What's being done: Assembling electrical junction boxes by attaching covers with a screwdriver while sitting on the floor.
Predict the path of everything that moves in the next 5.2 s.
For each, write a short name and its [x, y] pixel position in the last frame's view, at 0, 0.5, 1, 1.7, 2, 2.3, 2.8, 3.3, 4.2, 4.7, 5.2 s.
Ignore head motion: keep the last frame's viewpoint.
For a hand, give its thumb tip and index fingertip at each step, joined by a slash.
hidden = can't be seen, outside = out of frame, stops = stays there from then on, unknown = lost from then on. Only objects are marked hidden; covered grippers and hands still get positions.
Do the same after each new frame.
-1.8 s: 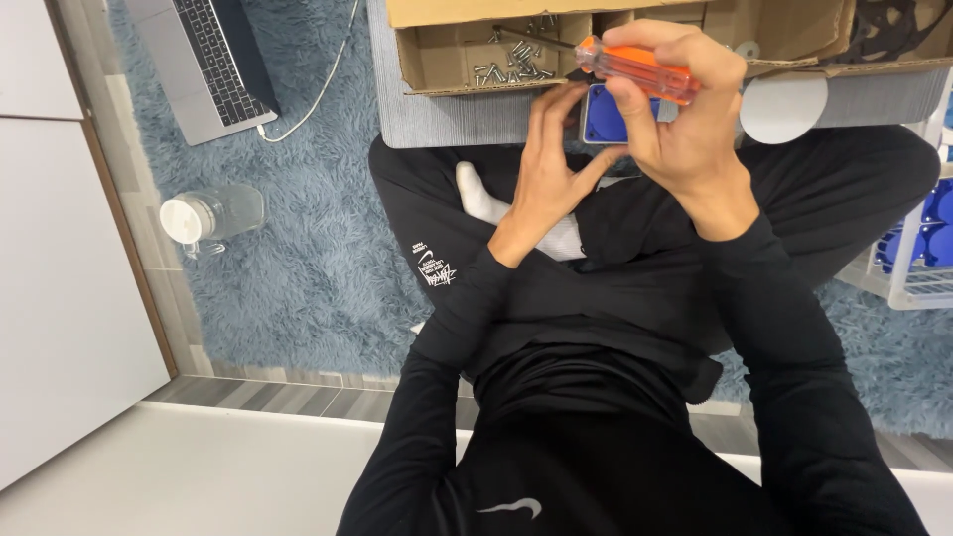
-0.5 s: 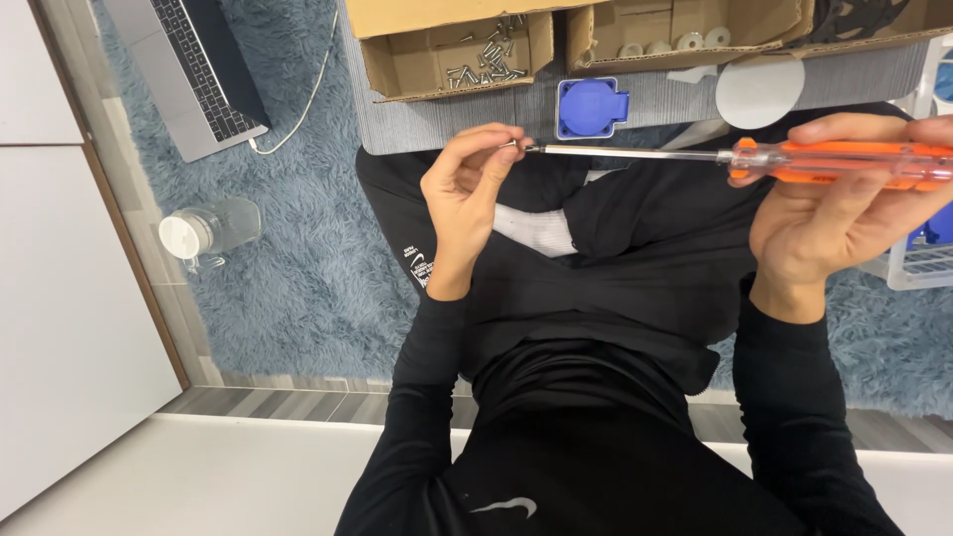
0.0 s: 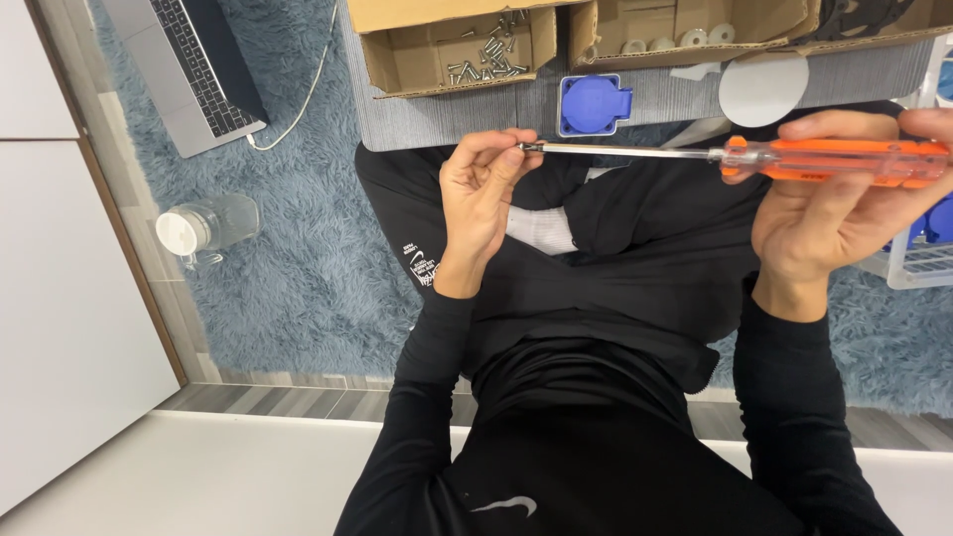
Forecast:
orange-handled screwdriver: [782, 159] [833, 125] [799, 57] [739, 60] [741, 52] [724, 50] [718, 59] [718, 70] [707, 61] [707, 71] [694, 82]
small silver screw: [527, 146] [599, 158] [613, 112] [613, 115] [616, 114] stops
left hand: [517, 158]/[512, 141] [586, 161]/[573, 113] [615, 121]/[591, 88] [618, 117]/[597, 86] [619, 119]/[598, 86] stops
right hand: [843, 169]/[915, 124] [846, 124]/[860, 67] [779, 74]/[826, 19] [674, 93]/[806, 8] [654, 40]/outside [685, 103]/[735, 14] [647, 81]/[724, 28] [729, 104]/[717, 7] [694, 103]/[695, 4] [650, 100]/outside [614, 106]/[687, 7]

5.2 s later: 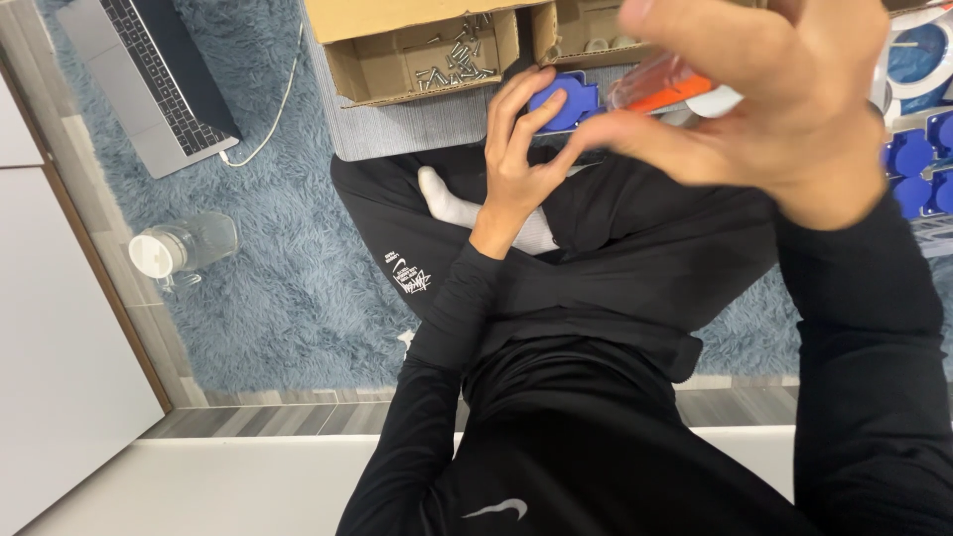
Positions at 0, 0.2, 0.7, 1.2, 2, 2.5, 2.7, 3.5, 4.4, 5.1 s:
orange-handled screwdriver: [648, 86] [656, 93] [657, 85] [646, 70] [655, 81] [643, 98] [639, 96] [639, 86] [533, 25] [662, 79]
junction box with blue cover: [563, 101] [562, 100] [563, 102] [561, 102] [560, 106] [561, 103] [562, 102] [557, 103] [553, 102] [518, 125]
left hand: [585, 127]/[565, 95] [590, 122]/[565, 93] [586, 126]/[565, 95] [585, 126]/[562, 95] [584, 127]/[561, 99] [589, 125]/[563, 96] [589, 125]/[563, 96] [587, 124]/[561, 96] [599, 131]/[566, 84] [524, 161]/[471, 121]
right hand: [574, 114]/[632, 16] [684, 116]/[644, 38] [581, 83]/[642, 16] [614, 109]/[633, 10] [568, 63]/[640, 5] [662, 122]/[623, 44] [636, 130]/[631, 54] [597, 39]/outside [539, 30]/outside [698, 80]/[759, 56]

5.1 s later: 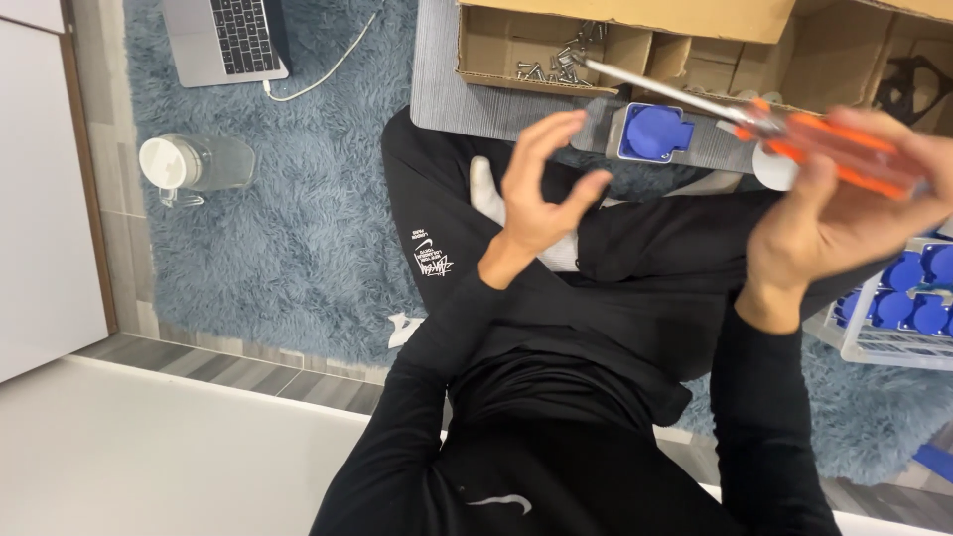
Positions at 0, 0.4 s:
orange-handled screwdriver: [797, 136] [787, 229]
small silver screw: [579, 61] [578, 156]
left hand: [607, 175]/[578, 122] [585, 176]/[583, 136]
right hand: [820, 146]/[912, 139] [823, 241]/[885, 236]

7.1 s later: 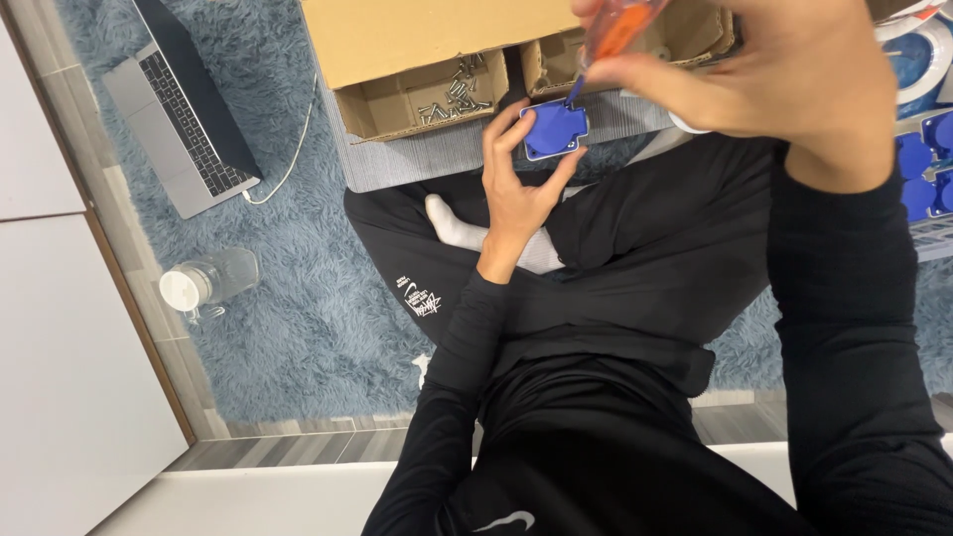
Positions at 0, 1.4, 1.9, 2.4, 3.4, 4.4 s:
orange-handled screwdriver: [615, 33] [631, 39] [622, 39] [619, 38] [606, 44] [535, 76]
right hand: [591, 74]/[629, 9] [527, 65]/[617, 11] [631, 61]/[616, 8] [564, 46]/outside [572, 54]/outside [533, 84]/[574, 46]

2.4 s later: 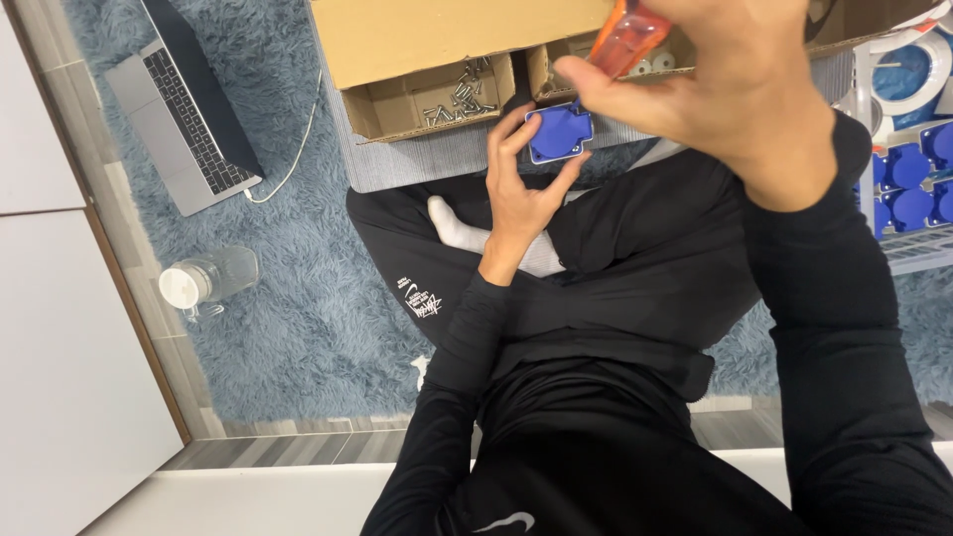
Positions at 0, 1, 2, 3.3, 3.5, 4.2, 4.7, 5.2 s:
orange-handled screwdriver: [622, 42] [610, 48] [539, 79] [699, 201] [700, 204] [694, 199] [685, 196] [696, 190]
small silver screw: hidden hidden hidden [512, 201] [516, 212] [517, 217] [514, 219] [527, 235]
left hand: [584, 157]/[534, 119] [583, 157]/[534, 119] [585, 156]/[538, 114] [510, 221]/[506, 199] [521, 226]/[515, 203] [508, 228]/[507, 208] [510, 223]/[512, 207] [530, 239]/[530, 227]
right hand: [568, 49]/outside [576, 57]/outside [537, 86]/[578, 50] [731, 202]/[779, 179] [728, 205]/[772, 183] [722, 198]/[764, 170] [721, 191]/[755, 165] [738, 183]/[760, 160]

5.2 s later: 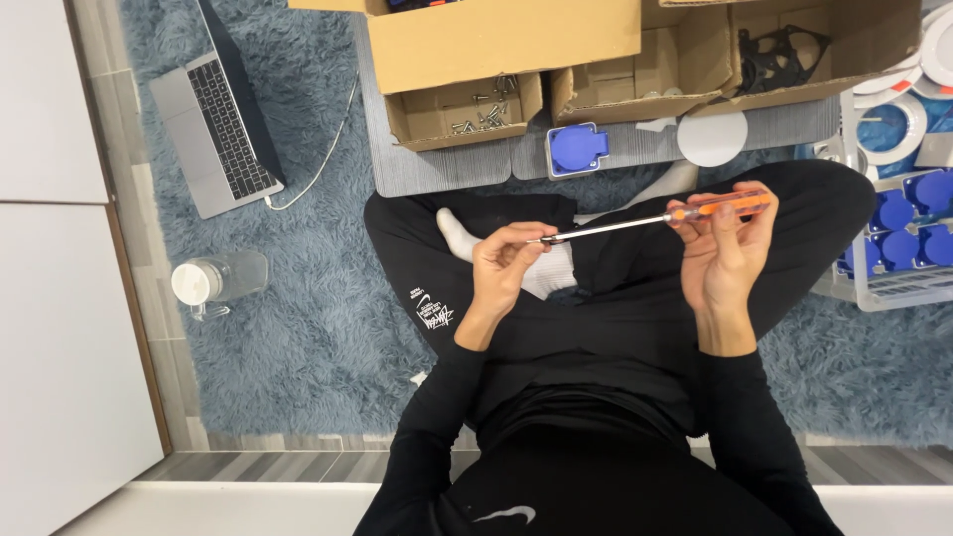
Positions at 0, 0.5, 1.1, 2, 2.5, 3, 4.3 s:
orange-handled screwdriver: [692, 210] [722, 219] [772, 202] [757, 123] [685, 126] [680, 122] [674, 122]
junction box with blue cover: [575, 149] [575, 149] [556, 157] stops
small silver screw: [538, 241] [572, 259] [595, 243] [588, 169] [572, 170] stops
left hand: [541, 244]/[541, 233] [568, 297]/[579, 246] [543, 195]/[554, 148] [565, 190]/[548, 156] stops
right hand: [730, 204]/[748, 187] [764, 206]/[769, 190] [806, 192]/[900, 145] [756, 128]/[907, 58] [679, 145]/[755, 67] [622, 109]/[713, 63] [619, 108]/[693, 51]

